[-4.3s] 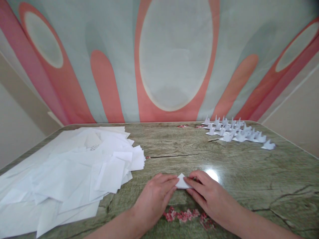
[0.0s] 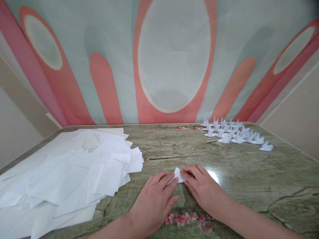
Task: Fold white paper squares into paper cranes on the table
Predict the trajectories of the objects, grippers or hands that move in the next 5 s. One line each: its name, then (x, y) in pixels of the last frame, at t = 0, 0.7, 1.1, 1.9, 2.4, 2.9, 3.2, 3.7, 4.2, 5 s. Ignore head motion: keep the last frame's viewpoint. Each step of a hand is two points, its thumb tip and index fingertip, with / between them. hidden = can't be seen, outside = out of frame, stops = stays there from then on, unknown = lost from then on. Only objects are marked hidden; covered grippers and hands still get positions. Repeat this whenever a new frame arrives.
folded white paper: (178, 176) (179, 175) (179, 174) (179, 176) (181, 177) (179, 177) (178, 178) (180, 179) (181, 178) (179, 183)
left hand: (176, 198)/(180, 182) (177, 202)/(182, 181) (177, 202)/(183, 180) (180, 202)/(183, 182) (180, 202)/(182, 182) (180, 203)/(181, 183) (178, 204)/(174, 186) (174, 201)/(169, 188) (174, 199)/(174, 189) (169, 190)/(175, 187)
right hand: (187, 182)/(180, 175) (189, 182)/(182, 172) (188, 194)/(182, 180) (187, 196)/(184, 181) (193, 196)/(194, 181) (184, 201)/(183, 183) (184, 201)/(182, 182) (195, 193)/(192, 182) (191, 186)/(190, 179) (189, 194)/(190, 198)

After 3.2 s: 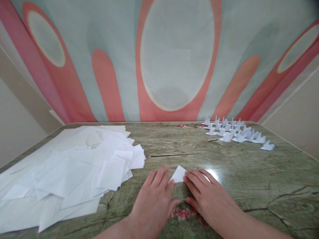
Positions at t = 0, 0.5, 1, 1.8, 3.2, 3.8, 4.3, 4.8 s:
folded white paper: (179, 175) (181, 176) (182, 175) (180, 179) (177, 184) (174, 174) stops
left hand: (179, 200)/(175, 182) (175, 196)/(171, 184) (176, 194)/(175, 185) (170, 185)/(176, 183) (179, 198)/(178, 181) (168, 178)/(169, 175) (170, 183)/(176, 173) (168, 182)/(174, 174)
right hand: (185, 197)/(183, 179) (195, 190)/(193, 178) (192, 182)/(191, 176) (190, 190)/(190, 194) (187, 191)/(181, 193) (181, 174)/(184, 181) (180, 172)/(183, 177) (181, 172)/(178, 168)

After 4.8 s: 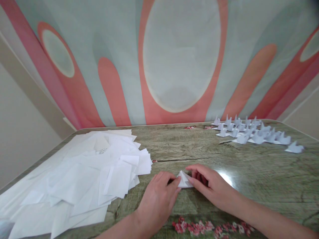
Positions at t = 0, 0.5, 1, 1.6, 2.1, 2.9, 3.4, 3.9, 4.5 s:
folded white paper: (183, 180) (182, 180) (183, 180) (182, 180) (181, 180) (179, 179) (178, 179) (182, 171) (185, 169)
left hand: (177, 189)/(183, 181) (177, 189)/(182, 182) (174, 192)/(181, 183) (173, 194)/(181, 183) (172, 194)/(180, 181) (172, 193)/(180, 180) (172, 192)/(180, 183) (175, 182)/(183, 174) (178, 178)/(184, 171)
right hand: (191, 179)/(187, 175) (190, 181)/(185, 183) (190, 182)/(185, 178) (189, 179)/(186, 181) (189, 180)/(181, 179) (187, 185)/(178, 179) (187, 183)/(178, 178) (191, 177)/(184, 176) (195, 173)/(187, 172)

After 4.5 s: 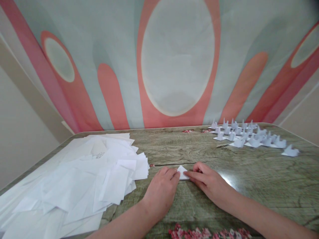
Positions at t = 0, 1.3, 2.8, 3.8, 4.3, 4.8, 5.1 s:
left hand: (175, 183)/(181, 176) (181, 184)/(185, 174) (185, 189)/(185, 175) (187, 194)/(184, 174) (187, 195)/(185, 175) (190, 200)/(183, 180) (183, 199)/(174, 180)
right hand: (192, 178)/(184, 177) (192, 178)/(184, 177) (192, 188)/(185, 182) (200, 188)/(198, 184) (195, 186)/(187, 179) stops

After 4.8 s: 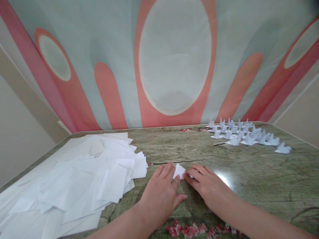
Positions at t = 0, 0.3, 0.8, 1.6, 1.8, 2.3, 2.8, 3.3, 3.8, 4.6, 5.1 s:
folded white paper: (179, 172) (178, 173) (180, 173) (182, 174) (182, 174) (182, 174) (184, 175) (183, 178) (181, 174) (181, 171) (182, 172)
left hand: (187, 197)/(181, 177) (181, 196)/(172, 178) (178, 199)/(171, 179) (176, 181)/(176, 173) (175, 180)/(177, 175) (173, 177)/(180, 173) (171, 176)/(178, 176) (178, 182)/(184, 174) (172, 175)/(180, 168) (179, 180)/(182, 176) (176, 173)/(176, 181)
right hand: (192, 185)/(185, 177) (192, 184)/(185, 177) (204, 184)/(197, 184) (191, 178)/(188, 172) (192, 178)/(189, 175) (193, 176)/(191, 177) (194, 179)/(193, 181) (194, 180)/(187, 181) (194, 181)/(186, 181) (190, 179)/(184, 179) (191, 173)/(191, 177)

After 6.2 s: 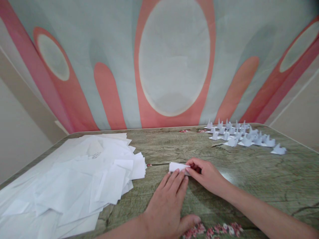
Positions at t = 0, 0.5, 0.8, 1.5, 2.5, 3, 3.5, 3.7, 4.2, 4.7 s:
left hand: (199, 222)/(190, 179) (194, 213)/(186, 175) (193, 210)/(185, 174) (190, 203)/(184, 174) (189, 202)/(183, 175) unknown
right hand: (188, 169)/(186, 170) (187, 169)/(184, 169) (187, 169)/(182, 166) (183, 170)/(177, 167) (185, 171)/(180, 169) (187, 172)/(183, 167) (189, 171)/(187, 171) (189, 171)/(187, 171) (190, 172)/(185, 168) (189, 172)/(182, 167)

